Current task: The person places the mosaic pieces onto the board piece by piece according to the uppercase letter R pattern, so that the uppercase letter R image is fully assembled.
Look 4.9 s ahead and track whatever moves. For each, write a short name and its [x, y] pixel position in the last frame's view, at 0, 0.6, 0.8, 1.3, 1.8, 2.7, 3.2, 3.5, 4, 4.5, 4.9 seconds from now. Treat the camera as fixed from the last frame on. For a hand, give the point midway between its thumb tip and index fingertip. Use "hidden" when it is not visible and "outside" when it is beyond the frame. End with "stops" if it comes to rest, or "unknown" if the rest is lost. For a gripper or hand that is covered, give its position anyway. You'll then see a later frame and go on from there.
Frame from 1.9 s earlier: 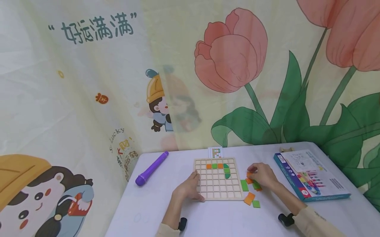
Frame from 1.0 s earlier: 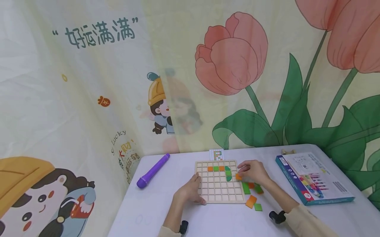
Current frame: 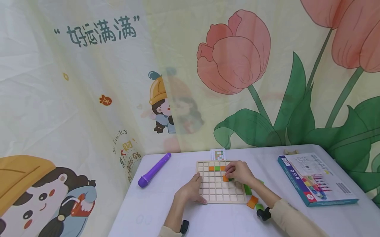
green square tile: [247, 185] [247, 185] [247, 185] [247, 185] [247, 185] [247, 181] [238, 180] [231, 179] [221, 177] stops
right hand: [225, 174] [223, 175] [223, 175] [234, 169] [244, 184] [245, 178] [237, 176] [230, 176] [220, 174] [217, 175] [217, 177]

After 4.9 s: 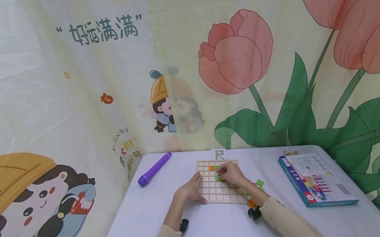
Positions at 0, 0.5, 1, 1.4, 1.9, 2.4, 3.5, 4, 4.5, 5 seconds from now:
orange square tile: [254, 186] [254, 186] [254, 186] [254, 186] [256, 185] [248, 181] [225, 176] [217, 175] [212, 178] [212, 178]
right hand: [217, 176] [222, 174] [233, 176] [246, 182] [253, 186] [246, 177] [225, 172] [216, 174] [210, 176] [212, 175]

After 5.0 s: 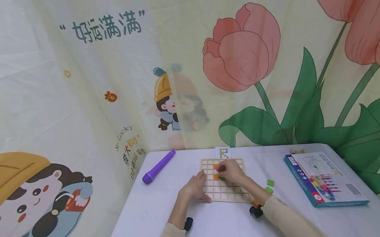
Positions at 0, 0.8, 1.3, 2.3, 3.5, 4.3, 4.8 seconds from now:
green square tile: [271, 183] hidden hidden [267, 180] [230, 173] [217, 172] [216, 171]
right hand: [216, 174] [236, 170] [252, 173] [265, 178] [230, 168] [216, 168] [216, 169]

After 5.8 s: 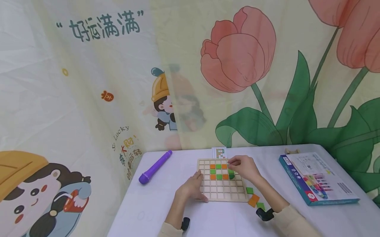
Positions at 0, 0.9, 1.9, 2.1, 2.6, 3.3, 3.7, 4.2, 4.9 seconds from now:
green square tile: hidden hidden [249, 184] [243, 182] [233, 182] [218, 181] [213, 183] stops
right hand: [228, 166] [256, 187] [248, 181] [242, 179] [232, 177] [219, 177] [213, 179] [214, 180] [224, 175]

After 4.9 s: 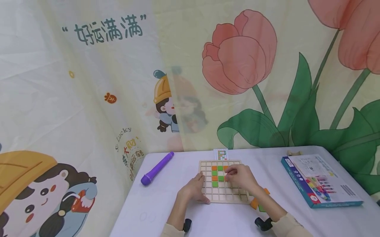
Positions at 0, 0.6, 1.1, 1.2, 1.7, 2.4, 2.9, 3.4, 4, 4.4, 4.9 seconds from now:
orange square tile: [266, 191] [266, 191] [266, 191] [266, 191] [261, 188] [239, 180] [226, 180] [221, 183] stops
right hand: [225, 176] [244, 176] [261, 190] [263, 191] [260, 187] [239, 177] [225, 177] [220, 181] [221, 182] [227, 181] [240, 180]

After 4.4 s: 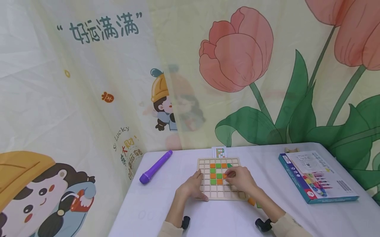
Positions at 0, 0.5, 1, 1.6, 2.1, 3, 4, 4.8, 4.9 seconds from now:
orange square tile: [255, 197] [255, 197] [255, 197] [255, 197] [254, 198] [243, 192] [217, 185] [213, 188] [213, 188]
right hand: [225, 178] [238, 177] [247, 185] [249, 190] [251, 196] [243, 191] [218, 183] [214, 187] [214, 187]

